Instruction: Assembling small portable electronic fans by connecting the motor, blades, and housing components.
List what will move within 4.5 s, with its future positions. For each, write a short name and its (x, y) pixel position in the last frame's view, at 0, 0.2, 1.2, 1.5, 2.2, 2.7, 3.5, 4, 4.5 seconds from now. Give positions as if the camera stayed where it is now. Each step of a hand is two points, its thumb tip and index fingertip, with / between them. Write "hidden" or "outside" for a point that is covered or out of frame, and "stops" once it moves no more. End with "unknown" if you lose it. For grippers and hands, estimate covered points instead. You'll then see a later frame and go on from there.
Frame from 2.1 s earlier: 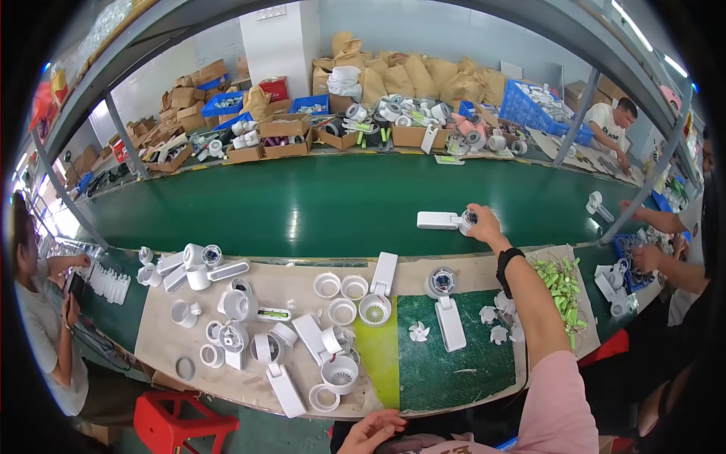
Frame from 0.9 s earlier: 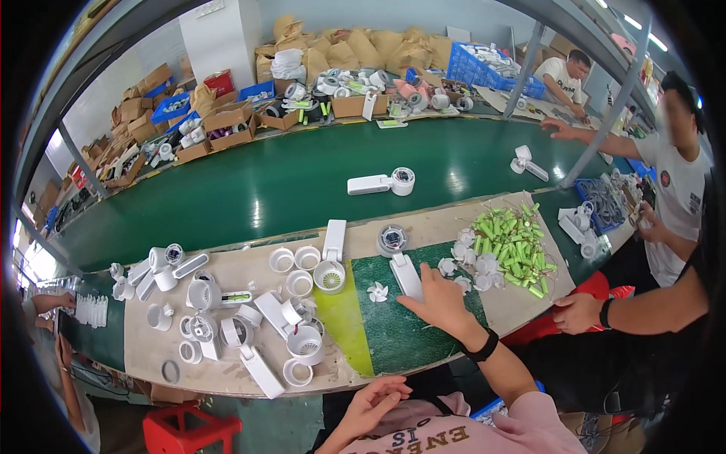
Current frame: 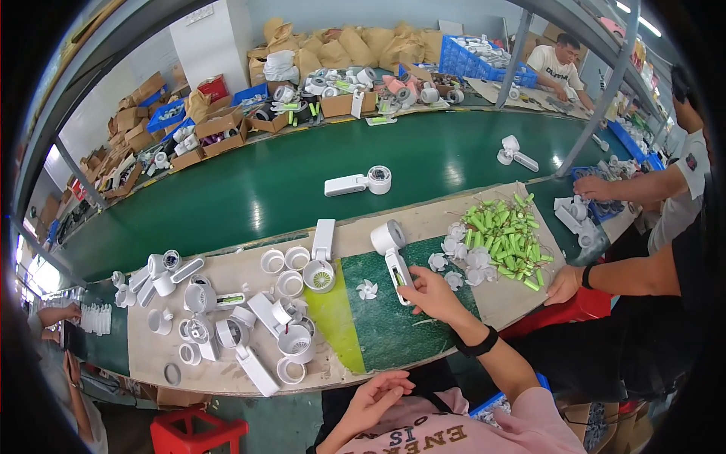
white handheld fan with round grille: (394, 259) (389, 274) (400, 306) (391, 305) (398, 307) (456, 267) (494, 245) (511, 231) (529, 213)
left hand: (400, 390)/(406, 375) (403, 387)/(407, 372) (398, 379)/(404, 365) (398, 381)/(404, 368) (401, 384)/(407, 371) (397, 384)/(401, 370) (392, 383)/(397, 370) (371, 387)/(376, 373) (376, 383)/(381, 373)
right hand: (400, 292)/(410, 272) (402, 312)/(410, 285) (434, 334)/(399, 338) (428, 328)/(398, 342) (432, 333)/(400, 343) (482, 303)/(451, 293) (514, 281)/(496, 273) (524, 268)/(515, 261) (531, 242)/(527, 238)

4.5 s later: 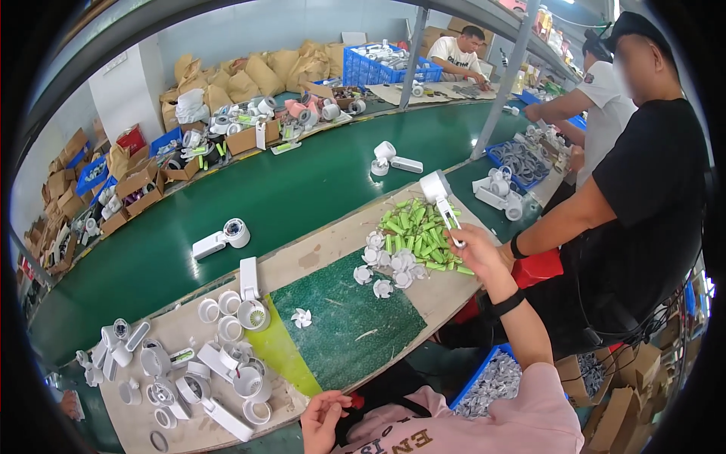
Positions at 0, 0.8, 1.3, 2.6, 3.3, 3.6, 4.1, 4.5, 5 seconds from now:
white handheld fan with round grille: (444, 204) (477, 202) stops
white fan body with handle and empty housing: (397, 159) (390, 159) (380, 134) (336, 332) (322, 324) (303, 325) (254, 337) (292, 333) (328, 342)
round white motor module: (379, 167) (372, 168) (374, 145) (317, 345) (326, 363) (315, 358) (301, 359) (290, 359) (313, 368)
left hand: (338, 404)/(340, 393) (332, 398)/(335, 387) (338, 383)/(341, 369) (339, 361)/(311, 334) (359, 377)/(330, 349) (367, 375)/(346, 349) (346, 368)/(324, 349) (348, 369)/(318, 345) (335, 374)/(310, 355)
right hand: (453, 231)/(449, 228) (413, 174)/(415, 162) (389, 156)/(398, 149) (345, 350)/(321, 330) (348, 359)/(338, 352) (371, 363)/(357, 354) (341, 316)/(341, 307) (323, 306)/(310, 288) (358, 331)/(349, 308)

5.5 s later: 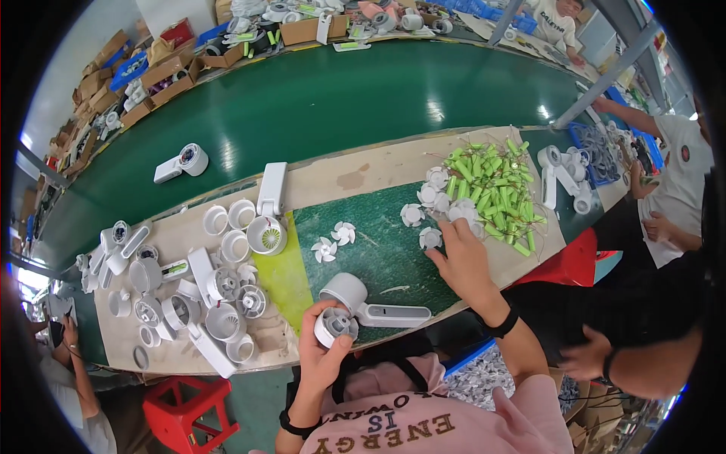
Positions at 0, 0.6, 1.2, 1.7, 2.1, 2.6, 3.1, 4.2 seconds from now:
white fan body with handle and empty housing: (369, 306) (347, 287) (346, 284) (341, 284) (326, 305) (316, 307) (307, 311) (361, 304)
round white motor module: (336, 327) (342, 319) (348, 312) (346, 312) (358, 313) (356, 312) (338, 320) (324, 321)
white fan impeller: (430, 238) (375, 307) (368, 313) (367, 314) (374, 318) (364, 316) (355, 315) (326, 318)
left hand: (351, 337)/(333, 305) (330, 311)/(338, 293) (351, 309)/(345, 291) (352, 311)/(345, 294) (362, 311)/(351, 297) (361, 315)/(350, 299) (336, 308)/(337, 296) (292, 323)/(305, 293)
right hand: (436, 250)/(441, 230) (375, 322)/(380, 291) (370, 328)/(365, 302) (374, 327)/(368, 303) (380, 325)/(371, 309) (375, 319)/(366, 304) (370, 332)/(377, 319) (356, 344)/(360, 310)

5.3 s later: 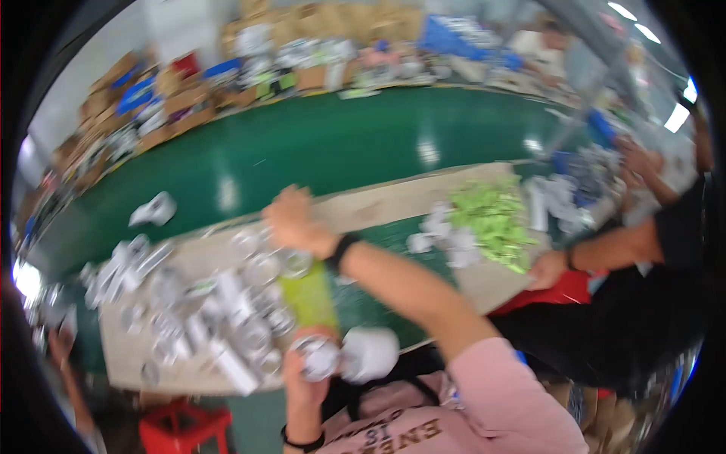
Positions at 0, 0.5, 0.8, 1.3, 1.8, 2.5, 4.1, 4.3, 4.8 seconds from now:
white fan body with handle and empty housing: (368, 354) (359, 378) (367, 374) (369, 385) (401, 379) (410, 384) hidden hidden hidden
round white motor module: (315, 358) (336, 357) (354, 349) (367, 350) (380, 345) (395, 352) (356, 335) (350, 336) (369, 365)
white cylindrical fan shroud: (272, 238) (272, 245) (365, 299) (407, 324) (417, 325) (417, 346) (376, 328) (370, 329) (381, 361)
white fan impeller: (319, 356) (340, 357) (360, 346) (374, 346) (393, 339) hidden hidden hidden hidden
left hand: (290, 353)/(315, 333) (315, 336)/(342, 334) (332, 346)/(359, 324) (340, 329)/(372, 327) (367, 318)/(394, 325) (390, 324)/(407, 333) (349, 300)/(377, 299) (333, 302)/(367, 303) (345, 357)/(368, 343)
right hand: (279, 232)/(279, 222) (282, 237)/(279, 223) (361, 296)/(349, 270) (411, 344)/(385, 302) (425, 342)/(411, 301) (431, 367)/(417, 326) (381, 348)/(369, 310) (375, 347)/(364, 309) (380, 391)/(379, 344)

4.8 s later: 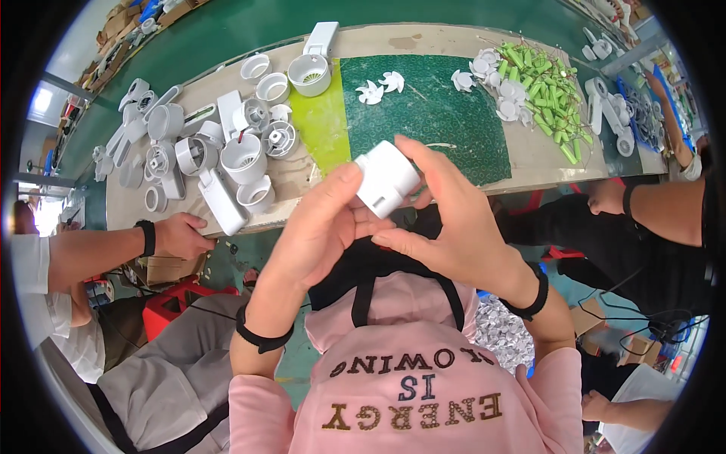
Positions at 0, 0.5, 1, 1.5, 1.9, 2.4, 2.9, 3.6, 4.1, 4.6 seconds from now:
white fan body with handle and empty housing: hidden hidden hidden hidden (344, 204) (344, 204) (344, 204) (344, 204) (322, 210) (283, 321)
round white motor module: (380, 184) (508, 191) (473, 161) (381, 276) (333, 336) (345, 353) (342, 344) (351, 343) (342, 338) (341, 343)
white cylindrical fan shroud: (397, 168) (501, 180) (472, 145) (377, 268) (334, 329) (341, 357) (337, 348) (348, 351) (340, 343) (336, 320)
left hand: (348, 163)/(385, 163) (338, 274)/(342, 263) (315, 276)/(316, 272) (368, 280)/(382, 270) (332, 335)/(328, 339) (346, 345)/(338, 359) (341, 337)/(338, 353) (351, 336)/(349, 362) (345, 327)/(337, 350) (338, 329)/(334, 344)
right hand: (387, 230)/(399, 144) (509, 203)/(514, 170) (481, 171)/(472, 130) (393, 283)/(366, 260) (347, 263)/(331, 244) (376, 220)/(379, 220) (335, 205)/(331, 203) (367, 173)/(374, 159) (331, 216)/(333, 211) (291, 316)/(261, 293)

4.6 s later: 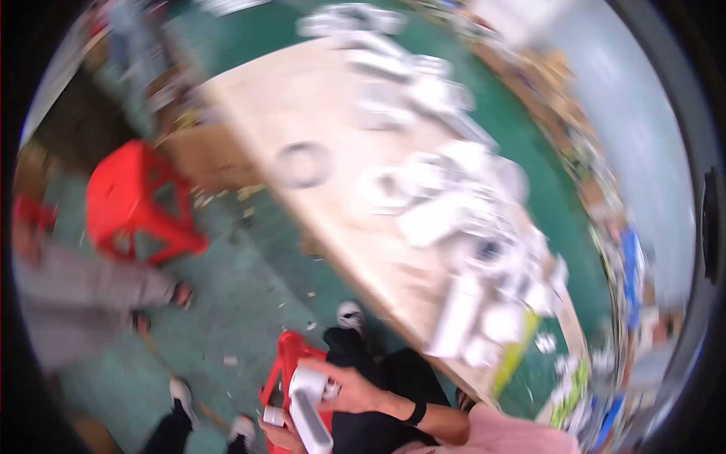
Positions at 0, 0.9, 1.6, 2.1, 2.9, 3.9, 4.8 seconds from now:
white fan body with handle and empty housing: (309, 406) (541, 362) (541, 362) (541, 362) (541, 362) (510, 353) (542, 404)
round white motor module: (273, 417) (527, 411) (513, 387) (518, 373) (540, 377) (533, 381) (538, 444)
white cylindrical fan shroud: (336, 428) (527, 397) (521, 377) (529, 362) hidden hidden hidden
white fan impeller: hidden (544, 386) (552, 353) stops
left hand: (284, 407)/(261, 408) (529, 430)/(524, 386) (529, 387)/(511, 369) (535, 367)/(523, 354) (539, 351)/(535, 359) (520, 364)/(507, 346) (538, 420)/(540, 407)
right hand: (316, 405)/(304, 358) (529, 386)/(552, 360) (521, 381)/(546, 365) (519, 377)/(535, 366) (543, 397)/(560, 375) (518, 388)/(546, 378) outside/(549, 431)

